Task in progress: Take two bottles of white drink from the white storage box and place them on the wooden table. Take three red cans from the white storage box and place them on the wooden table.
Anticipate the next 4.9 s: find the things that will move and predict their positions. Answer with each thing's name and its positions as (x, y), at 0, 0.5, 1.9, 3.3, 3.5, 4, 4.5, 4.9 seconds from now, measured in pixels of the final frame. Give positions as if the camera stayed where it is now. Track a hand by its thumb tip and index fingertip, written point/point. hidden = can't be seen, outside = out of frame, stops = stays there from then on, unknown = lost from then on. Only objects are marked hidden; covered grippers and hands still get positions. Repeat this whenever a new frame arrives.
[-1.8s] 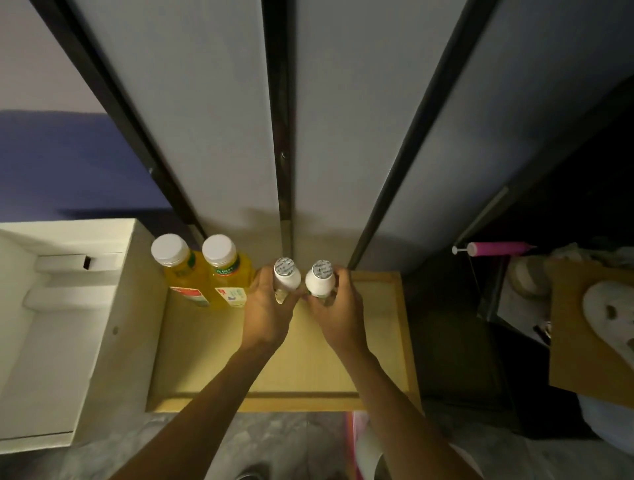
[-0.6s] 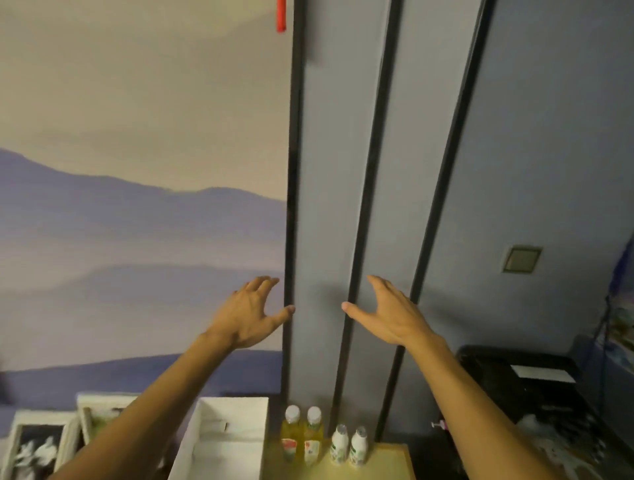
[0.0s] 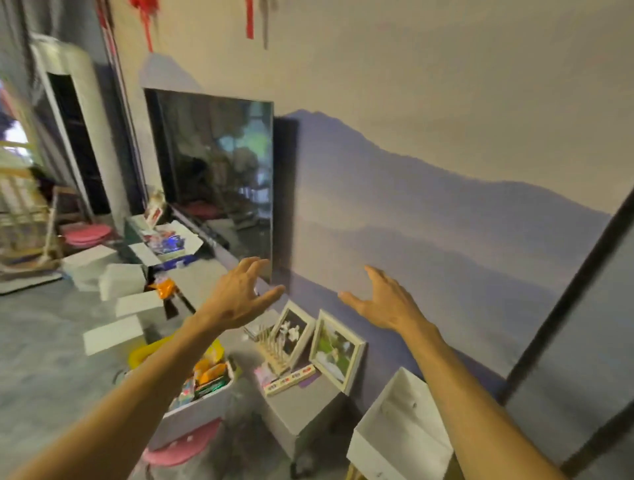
row of red cans: hidden (123, 336) (158, 346) (432, 332) (526, 410) outside outside outside
left hand: (285, 286)/(270, 259) (140, 290)/(126, 284) (159, 357)/(149, 349) (409, 337)/(412, 306) (496, 408)/(497, 368) outside/(537, 447) outside outside
right hand: (340, 291)/(367, 261) (163, 286)/(188, 269) (162, 335)/(157, 331) (441, 339)/(475, 325) (538, 419)/(580, 408) outside outside outside

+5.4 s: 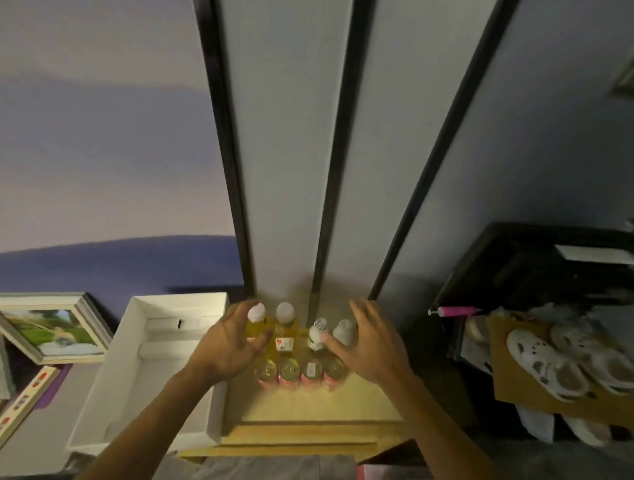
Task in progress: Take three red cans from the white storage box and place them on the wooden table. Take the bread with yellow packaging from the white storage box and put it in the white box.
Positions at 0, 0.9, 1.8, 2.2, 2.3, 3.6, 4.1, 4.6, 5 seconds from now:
left hand: (274, 327)/(260, 302) outside unknown
right hand: (324, 332)/(350, 296) outside/(94, 8) unknown

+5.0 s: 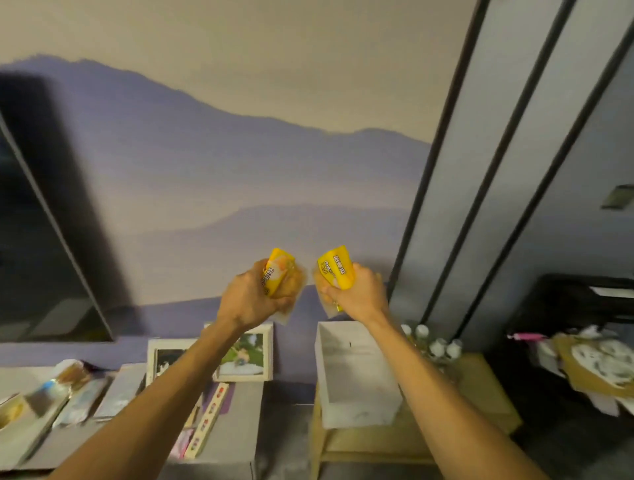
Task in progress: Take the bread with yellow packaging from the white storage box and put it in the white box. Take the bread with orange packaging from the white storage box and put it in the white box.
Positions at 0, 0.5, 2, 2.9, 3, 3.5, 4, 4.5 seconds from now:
bread in yellow packaging: (283, 277) (355, 294) (336, 339) stops
bread in yellow packaging: (335, 272) (386, 295) (362, 341) stops
left hand: (297, 297)/(274, 263) (367, 303)/(340, 287) (351, 293)/(330, 275) (302, 287)/(271, 251) (262, 309)/(224, 270) outside outside outside
right hand: (319, 280)/(340, 281) (373, 297)/(387, 302) (366, 295)/(385, 278) (356, 273)/(362, 233) (321, 289)/(327, 243) (44, 426)/(74, 357) outside/(72, 476) outside

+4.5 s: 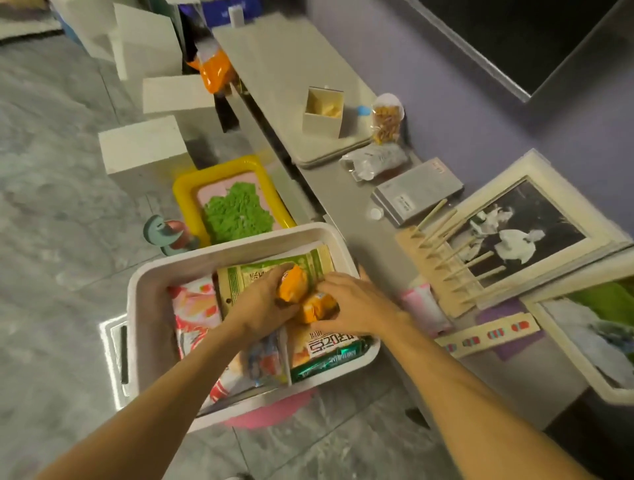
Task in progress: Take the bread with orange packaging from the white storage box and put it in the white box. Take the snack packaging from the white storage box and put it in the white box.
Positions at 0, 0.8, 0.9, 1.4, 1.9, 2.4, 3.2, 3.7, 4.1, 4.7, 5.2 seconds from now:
bread in orange packaging: (292, 284) hidden hidden hidden hidden hidden outside stops
bread in orange packaging: (318, 308) hidden hidden hidden hidden hidden outside stops

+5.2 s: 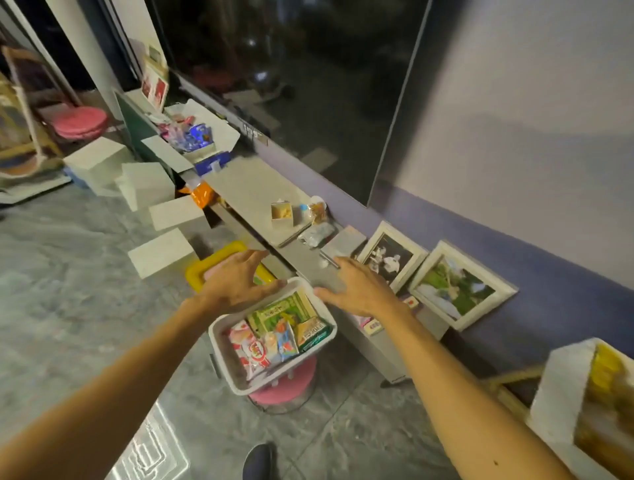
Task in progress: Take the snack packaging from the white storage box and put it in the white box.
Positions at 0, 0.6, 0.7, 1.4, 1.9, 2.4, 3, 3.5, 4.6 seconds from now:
blue and white snack packet: (280, 342) (283, 340) (283, 342) (267, 306) (309, 188) (580, 197) outside outside (624, 403)
dark green cracker packet: (312, 334) (308, 334) (308, 337) (300, 309) (365, 193) outside outside outside outside
left hand: (290, 277)/(269, 249) (289, 355)/(274, 323) (287, 359)/(272, 326) (274, 321)/(256, 292) (316, 215)/(291, 165) (566, 243)/(555, 152) outside outside outside/(600, 381)
right hand: (312, 289)/(336, 257) (309, 351)/(306, 328) (308, 354)/(303, 329) (305, 312)/(298, 296) (373, 201)/(372, 178) outside outside outside (626, 437)/outside

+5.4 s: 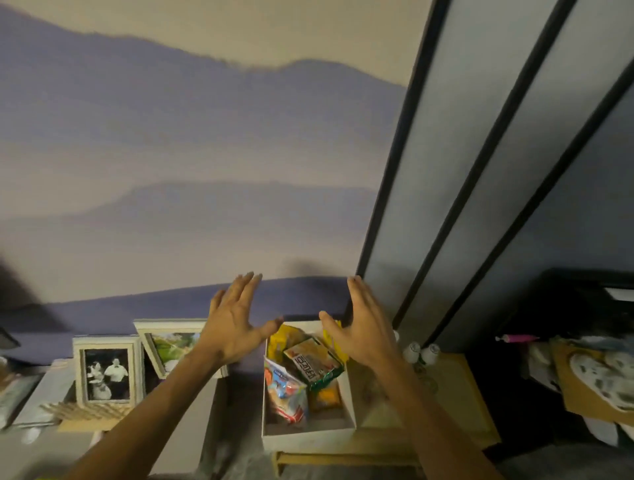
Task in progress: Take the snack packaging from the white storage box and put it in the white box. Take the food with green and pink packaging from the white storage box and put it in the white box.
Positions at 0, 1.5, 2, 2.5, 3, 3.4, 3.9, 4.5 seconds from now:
green sunflower seed bag: outside outside outside outside outside outside outside (107, 382)
left hand: (281, 313)/(259, 271) outside outside outside outside outside outside (54, 401)/(49, 339)
right hand: (321, 310)/(353, 274) outside outside outside outside outside outside (85, 427)/(176, 319)

